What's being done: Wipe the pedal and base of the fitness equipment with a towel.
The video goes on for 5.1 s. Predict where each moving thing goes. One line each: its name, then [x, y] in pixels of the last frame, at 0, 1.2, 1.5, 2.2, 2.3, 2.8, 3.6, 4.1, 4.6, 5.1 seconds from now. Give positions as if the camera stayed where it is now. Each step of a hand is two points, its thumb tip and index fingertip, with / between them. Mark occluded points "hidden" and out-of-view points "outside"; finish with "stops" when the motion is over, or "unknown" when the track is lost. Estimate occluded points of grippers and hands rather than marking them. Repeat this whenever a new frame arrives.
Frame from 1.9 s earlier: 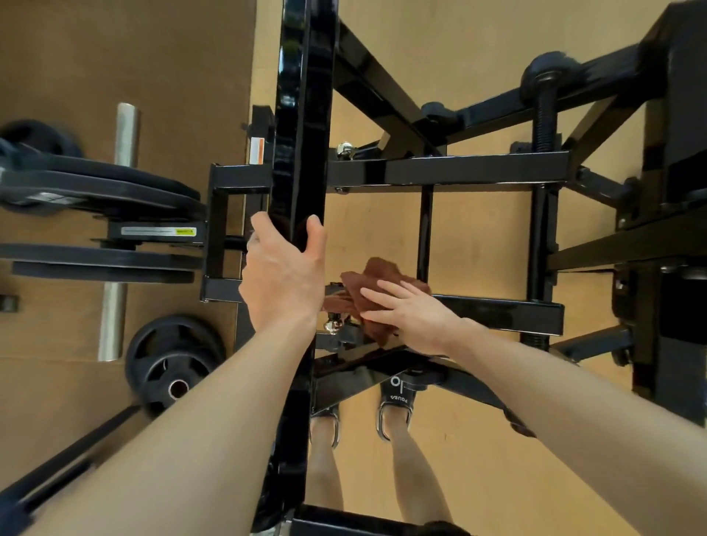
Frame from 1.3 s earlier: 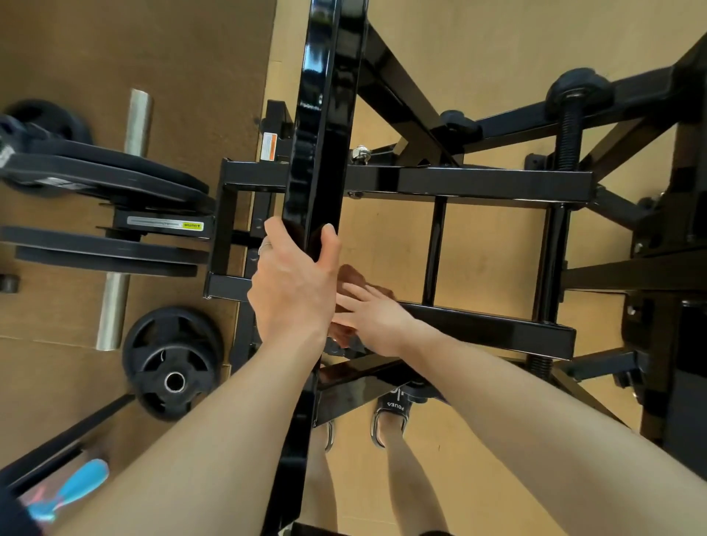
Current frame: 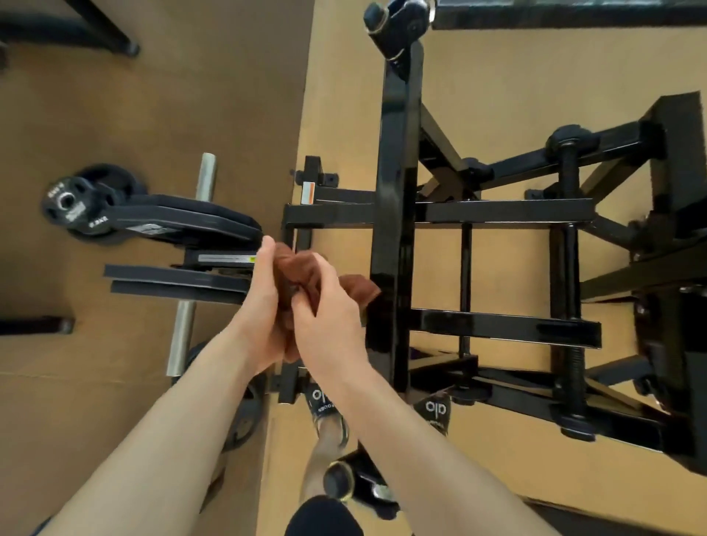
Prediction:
brown towel: [300, 282] [281, 361] [319, 328] [306, 311] [306, 308] [326, 314] [320, 315] [349, 314] [384, 316] [311, 307]
left hand: [276, 238]/[334, 267] [284, 338]/[272, 326] [324, 319]/[315, 303] [305, 306]/[301, 291] [303, 302]/[299, 287] [324, 309]/[324, 295] [321, 309]/[321, 297] [348, 309]/[352, 293] [385, 309]/[387, 295] [312, 300]/[313, 293]
right hand: [293, 284]/[295, 251] [291, 388]/[309, 356] [333, 352]/[345, 326] [372, 318]/[387, 300] [373, 318]/[386, 300] [378, 319]/[391, 295] [388, 329]/[416, 307] [387, 319]/[416, 307] [402, 327]/[419, 307] [384, 319]/[418, 308]

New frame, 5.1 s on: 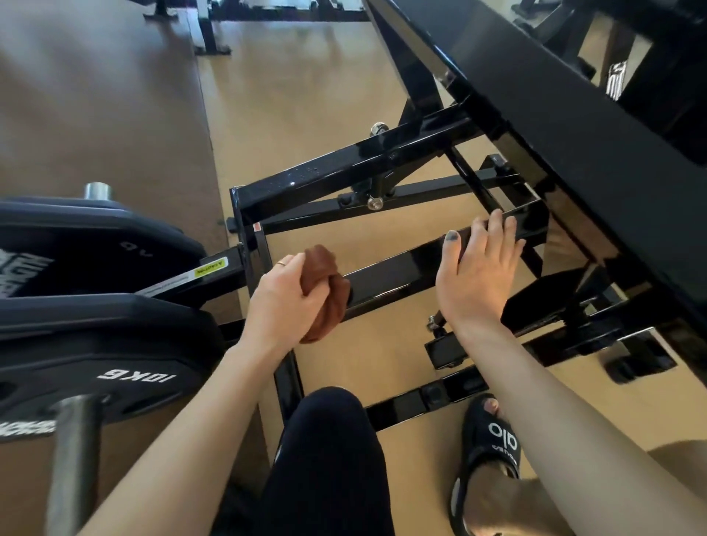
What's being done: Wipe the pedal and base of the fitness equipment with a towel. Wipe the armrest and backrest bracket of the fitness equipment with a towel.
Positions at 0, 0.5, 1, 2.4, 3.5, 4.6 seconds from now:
brown towel: [325, 292] [315, 278] [255, 267] [253, 216] [377, 162] [283, 181]
left hand: [324, 274]/[321, 268] [310, 261]/[306, 253] [242, 244]/[234, 247] [239, 195]/[228, 197] [367, 145]/[359, 138] [278, 155]/[268, 159]
right hand: [457, 233]/[482, 219] [379, 242]/[385, 228] [300, 250]/[321, 291] [305, 249]/[324, 294] [363, 197]/[372, 227] [363, 210]/[371, 234]

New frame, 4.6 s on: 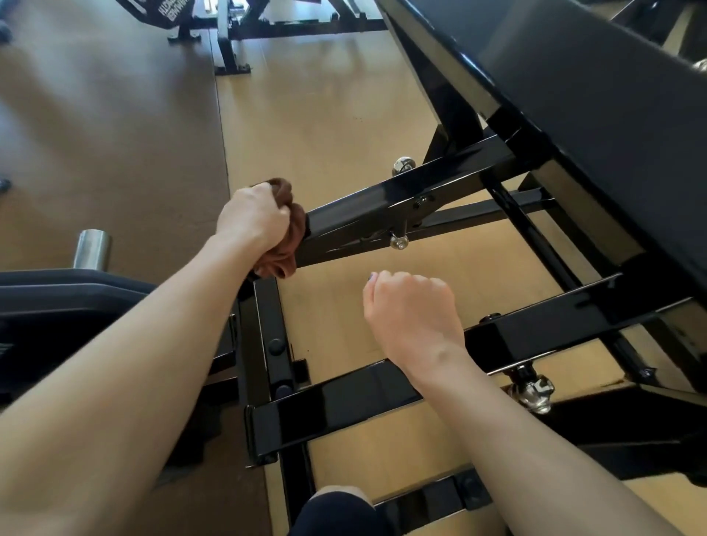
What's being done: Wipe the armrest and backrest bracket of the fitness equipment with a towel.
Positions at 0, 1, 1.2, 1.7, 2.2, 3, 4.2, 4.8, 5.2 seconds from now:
brown towel: [287, 230] [359, 213] [283, 256] [291, 342] [310, 423] hidden hidden hidden hidden
left hand: [280, 202]/[270, 205] [351, 188]/[341, 189] [276, 233]/[264, 230] [285, 337]/[274, 310] [316, 385]/[308, 372] unknown
right hand: [382, 275]/[392, 310] [386, 287]/[383, 308] [374, 272]/[381, 305] [372, 333]/[391, 368] [365, 402]/[352, 350] unknown

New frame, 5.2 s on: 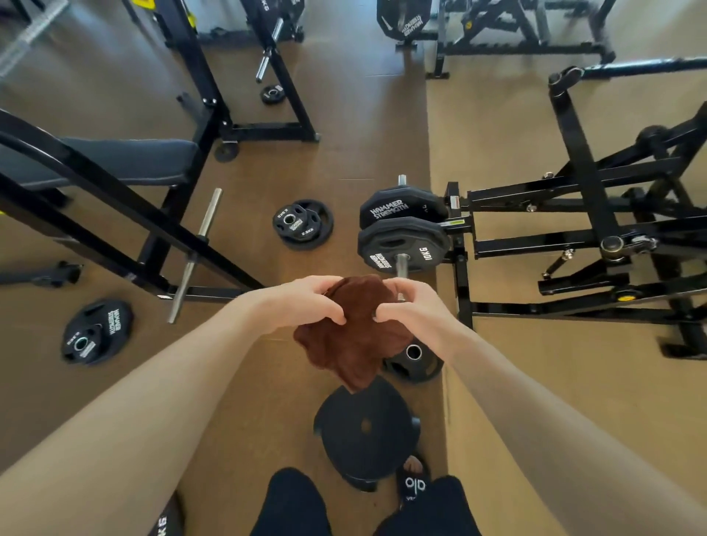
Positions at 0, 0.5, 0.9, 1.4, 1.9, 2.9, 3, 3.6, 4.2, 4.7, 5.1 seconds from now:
brown towel: [356, 329] [285, 260] [250, 206] [300, 145] [373, 67] [455, 26] [460, 26] [497, 78] [475, 152] [465, 206] [465, 209]
left hand: [343, 318]/[362, 295] [279, 239]/[291, 234] [246, 184]/[260, 172] [293, 148]/[308, 133] [366, 67]/[376, 63] [454, 21]/[461, 26] [459, 22]/[466, 26] [489, 72]/[507, 87] [482, 150]/[486, 159] [468, 205]/[471, 214] [461, 201]/[463, 210]
right hand: [374, 314]/[381, 310] [287, 248]/[298, 244] [258, 185]/[272, 190] [292, 127]/[319, 123] [380, 63]/[385, 69] [459, 17]/[465, 35] [461, 17]/[469, 36] [495, 73]/[503, 73] [475, 148]/[478, 156] [462, 203]/[466, 207] [467, 200]/[462, 209]

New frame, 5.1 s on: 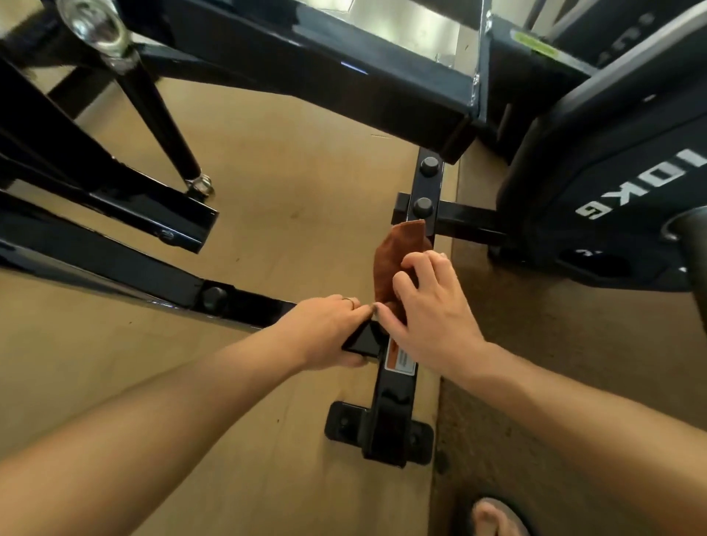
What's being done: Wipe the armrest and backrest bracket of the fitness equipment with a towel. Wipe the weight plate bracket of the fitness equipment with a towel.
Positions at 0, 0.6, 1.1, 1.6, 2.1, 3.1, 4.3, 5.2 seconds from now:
brown towel: [398, 261] [398, 193] [391, 259] [388, 321] [406, 290] [389, 329] [365, 346] [291, 316]
left hand: [370, 355]/[373, 314] [369, 357]/[361, 326] [370, 359]/[362, 324] [370, 357]/[364, 321] [372, 359]/[363, 323] [383, 359]/[368, 324] [377, 329]/[375, 283] [306, 325]/[294, 294]
right hand: [375, 302]/[395, 286] [386, 210]/[390, 188] [381, 287]/[385, 261] [376, 359]/[379, 330] [399, 320]/[400, 294] [402, 347]/[397, 325] [368, 322]/[358, 284] [346, 317]/[344, 326]

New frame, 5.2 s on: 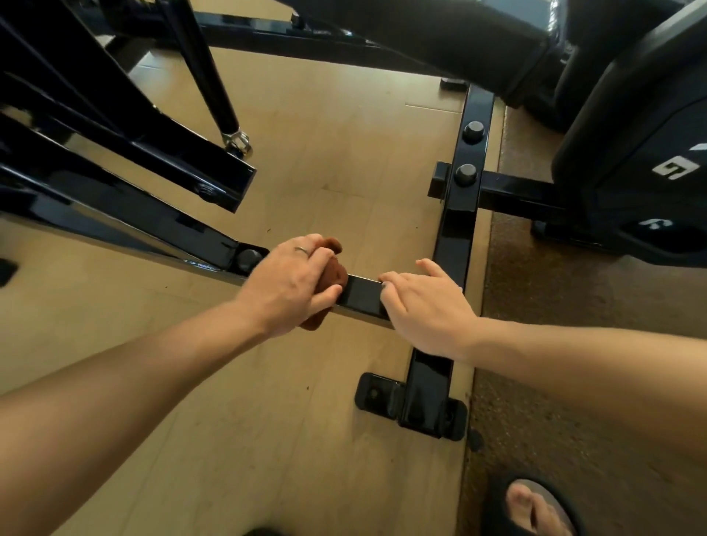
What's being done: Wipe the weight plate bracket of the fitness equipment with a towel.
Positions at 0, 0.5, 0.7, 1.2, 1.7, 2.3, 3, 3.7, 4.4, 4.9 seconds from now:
brown towel: [326, 282] [292, 271] [303, 271] [290, 266] [257, 258] [246, 256] [216, 252] [177, 237] [187, 236] [184, 245]
left hand: [342, 291]/[329, 261] [293, 290]/[294, 256] [310, 285]/[305, 271] [288, 281]/[290, 258] [254, 262]/[256, 248] [273, 244]/[274, 237] [250, 269]/[256, 241] [226, 276]/[238, 241] [230, 286]/[239, 249] [192, 315]/[218, 267]
right hand: [384, 283]/[379, 295] [367, 288]/[370, 282] [347, 293]/[357, 269] [368, 330]/[359, 278] [348, 325]/[335, 273] [351, 323]/[337, 274] [301, 320]/[274, 244] [296, 315]/[269, 245] [299, 311]/[272, 250] [306, 309]/[275, 246]

